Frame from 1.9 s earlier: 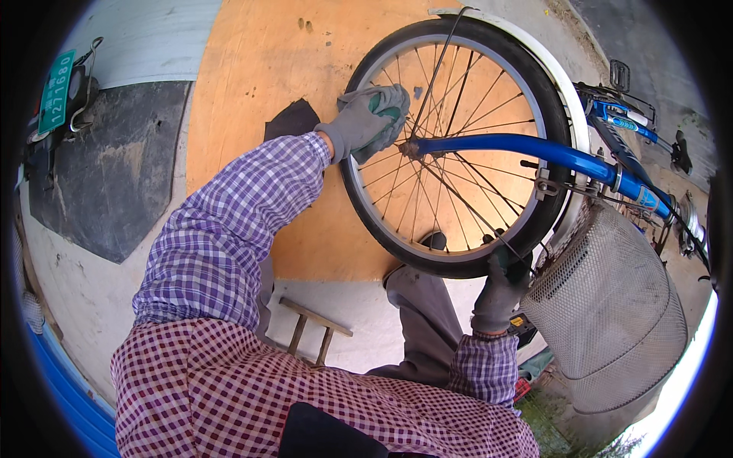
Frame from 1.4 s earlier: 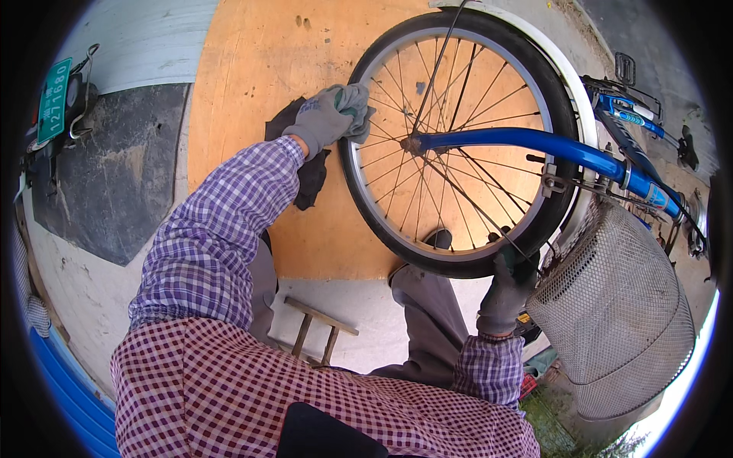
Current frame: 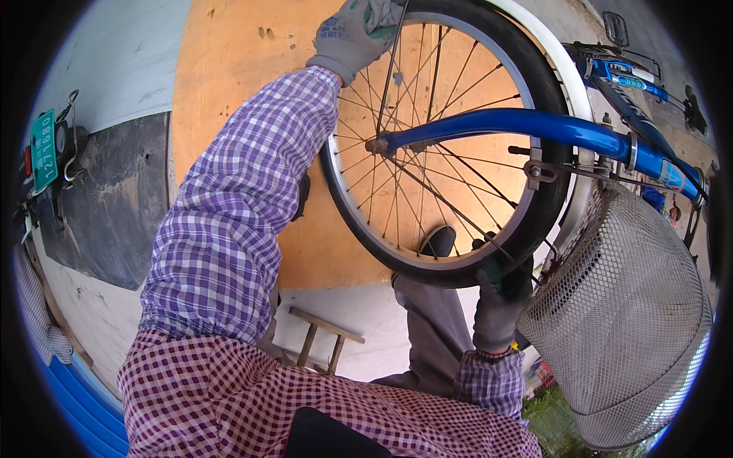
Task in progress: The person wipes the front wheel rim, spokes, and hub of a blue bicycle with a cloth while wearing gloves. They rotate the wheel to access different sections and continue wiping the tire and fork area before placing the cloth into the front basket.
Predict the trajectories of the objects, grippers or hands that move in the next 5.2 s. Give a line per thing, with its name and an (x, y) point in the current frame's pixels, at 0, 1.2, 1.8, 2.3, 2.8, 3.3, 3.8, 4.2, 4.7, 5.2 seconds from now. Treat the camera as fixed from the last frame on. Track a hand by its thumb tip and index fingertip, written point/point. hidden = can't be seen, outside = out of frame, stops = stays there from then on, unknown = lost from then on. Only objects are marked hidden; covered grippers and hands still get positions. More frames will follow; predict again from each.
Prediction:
grey cleaning cloth: (384, 15) (366, 30) (338, 73) (406, 10) (341, 88) (345, 84) (332, 133) (347, 135) (338, 144) (364, 112)
blue bicycle's front wheel with fork and basket: (435, 142) (437, 137) (441, 144) (489, 131) (445, 146) (444, 148) (444, 154) (453, 153) (450, 148) (452, 147)
left hand: (385, 34)/(373, 13) (371, 43)/(348, 17) (354, 63)/(336, 44) (409, 28)/(395, 4) (347, 80)/(325, 69) (353, 88)/(324, 67) (334, 138)/(319, 127) (358, 135)/(339, 125) (340, 147)/(322, 135) (364, 105)/(354, 89)
right hand: (482, 272)/(509, 243) (487, 253)/(506, 229) (490, 261)/(508, 240) (525, 263)/(551, 241) (492, 258)/(506, 239) (495, 261)/(511, 240) (493, 255)/(507, 237) (496, 252)/(515, 235) (494, 248)/(507, 232) (494, 249)/(509, 232)

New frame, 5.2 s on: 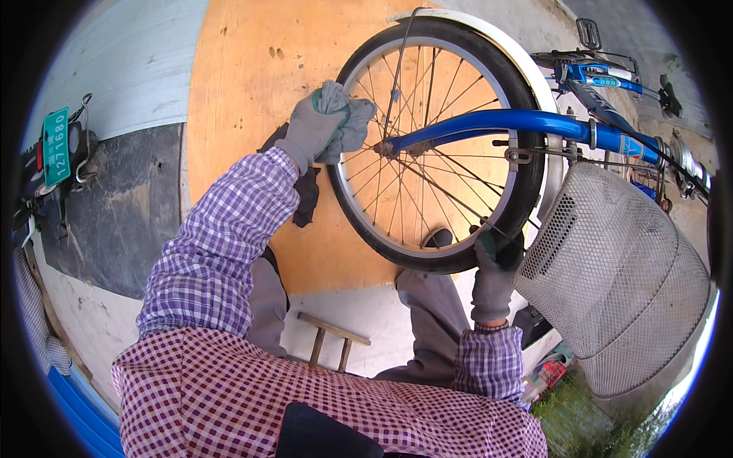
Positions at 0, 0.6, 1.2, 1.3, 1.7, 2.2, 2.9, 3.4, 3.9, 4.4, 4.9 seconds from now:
grey cleaning cloth: (347, 120) (387, 88) (420, 33) (421, 46) (422, 113) (496, 114) (440, 115) (467, 75) (465, 92) (417, 110) (369, 99)
blue bicycle's front wheel with fork and basket: (428, 144) (424, 140) (429, 143) (434, 143) (441, 152) (489, 177) (447, 150) (464, 138) (447, 151) (440, 157) (410, 156)
left hand: (345, 114)/(337, 100) (377, 99)/(373, 82) (427, 72)/(429, 60) (420, 96)/(421, 88) (421, 116)/(422, 96) (493, 116)/(479, 100) (439, 114)/(436, 97) (476, 67)/(474, 58) (487, 82)/(480, 64) (412, 117)/(409, 93) (364, 92)/(371, 75)
right hand: (477, 242)/(495, 225) (474, 241)/(494, 223) (470, 245)/(483, 231) (476, 245)/(485, 233) (482, 242)/(488, 231) (518, 268)/(522, 257) (480, 249)/(481, 233) (495, 262)/(495, 236) (483, 257)/(480, 236) (477, 244)/(483, 232) (466, 248)/(477, 235)

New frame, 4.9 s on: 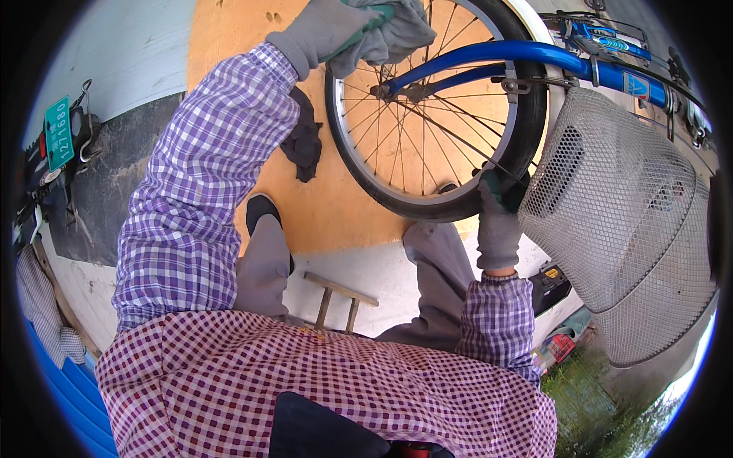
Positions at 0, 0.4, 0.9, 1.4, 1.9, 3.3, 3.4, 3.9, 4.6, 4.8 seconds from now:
grey cleaning cloth: (392, 32) (318, 96) (369, 200) (374, 171) (387, 168) (407, 143) (409, 142) (403, 140) (421, 161) (410, 153)
blue bicycle's front wheel with fork and basket: (428, 94) (411, 113) (409, 121) (404, 127) (405, 129) (426, 115) (428, 116) (427, 113) (427, 108) (418, 108)
left hand: (388, 24)/(394, 11) (317, 91)/(317, 78) (374, 222)/(376, 208) (372, 194)/(359, 173) (386, 201)/(381, 176) (395, 164)/(399, 153) (394, 166)/(397, 152) (394, 172)/(394, 161) (419, 209)/(439, 185) (405, 185)/(422, 162)
right hand: (484, 187)/(495, 176) (470, 190)/(485, 176) (475, 201)/(494, 186) (469, 210)/(488, 197) (470, 211)/(487, 197) (484, 195)/(501, 182) (484, 196)/(501, 183) (482, 195)/(504, 182) (483, 188)/(497, 178) (474, 187)/(491, 174)

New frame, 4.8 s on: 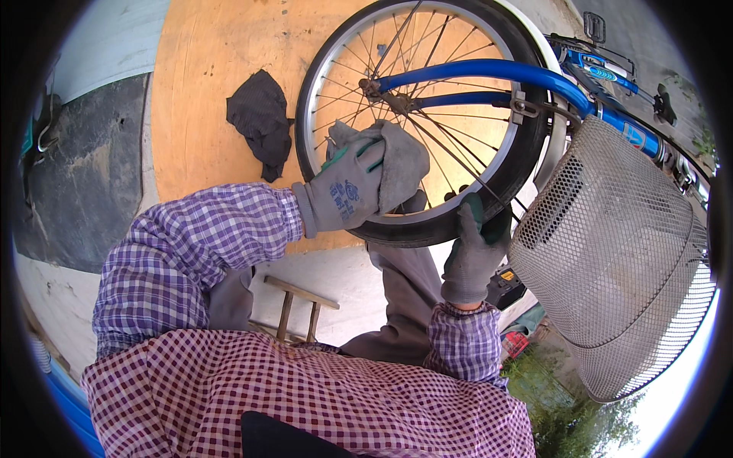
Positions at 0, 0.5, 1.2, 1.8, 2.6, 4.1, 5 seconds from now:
grey cleaning cloth: (395, 160) (392, 163) (395, 181) (502, 124) (511, 28) (468, 38) outside
blue bicycle's front wheel with fork and basket: (412, 112) (407, 109) (433, 123) (441, 117) (451, 108) (449, 109) (450, 97)
left hand: (386, 195)/(408, 171) (399, 208)/(411, 183) (382, 208)/(397, 187) (497, 178)/(495, 150) (515, 59)/(508, 22) (472, 26)/(467, 6) outside
right hand: (467, 206)/(484, 193) (460, 196)/(477, 185) (486, 216)/(496, 205) (490, 207)/(501, 194) (478, 205)/(497, 192) (473, 206)/(484, 194) (483, 224)/(503, 200)

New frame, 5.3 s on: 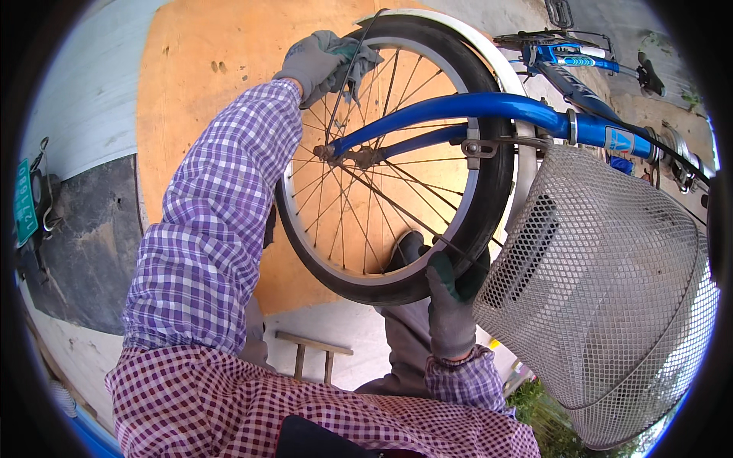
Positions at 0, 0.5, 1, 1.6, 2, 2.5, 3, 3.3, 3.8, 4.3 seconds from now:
grey cleaning cloth: (353, 63) (305, 92) (207, 154) (187, 170) (269, 195) (355, 277) (387, 271) (399, 272) (540, 204) (534, 196)
blue bicycle's front wheel with fork and basket: (385, 158) (376, 153) (295, 195) (306, 179) (379, 196) (334, 207) (334, 207) (334, 207) (422, 141) (402, 139)
left hand: (348, 54)/(329, 46) (307, 93)/(296, 91) (213, 148)/(216, 133) (183, 183)/(182, 164) (259, 213)/(265, 188) (341, 294)/(347, 267) (359, 285)/(364, 255) (343, 267)/(336, 242) (454, 194)/(419, 154) (430, 186)/(401, 151)
right hand: (431, 269)/(456, 241) (419, 254)/(426, 236) (328, 329)/(348, 312) (352, 282)/(362, 272) (405, 252)/(424, 245) (373, 274)/(347, 262) (410, 261)/(396, 253) (406, 259)/(397, 265) (557, 200)/(542, 190) (553, 189)/(536, 181)

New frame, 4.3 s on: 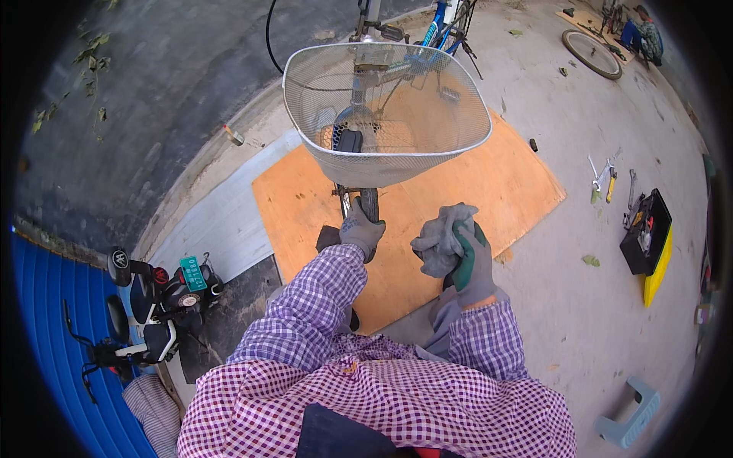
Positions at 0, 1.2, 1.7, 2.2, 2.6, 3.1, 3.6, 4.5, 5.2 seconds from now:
grey cleaning cloth: (442, 239) (454, 238) (450, 243) (441, 237) (404, 157) (382, 98) (376, 85) (410, 94) (433, 143)
blue bicycle's front wheel with fork and basket: (359, 183) (332, 165) (330, 163) (328, 166) (331, 154) (334, 142) (335, 148) (343, 148) (342, 164)
left hand: (382, 225)/(355, 200) (282, 171)/(276, 153) (267, 162)/(264, 142) (267, 159)/(263, 138) (275, 146)/(269, 139) (284, 133)/(280, 129) (280, 141)/(276, 136) (282, 141)/(278, 130) (280, 163)/(278, 156)
right hand: (464, 226)/(454, 215) (467, 228)/(463, 216) (462, 236)/(458, 224) (447, 224)/(448, 211) (404, 144)/(408, 143) (379, 110)/(389, 99) (376, 93)/(386, 80) (413, 94)/(411, 92) (438, 130)/(433, 133)

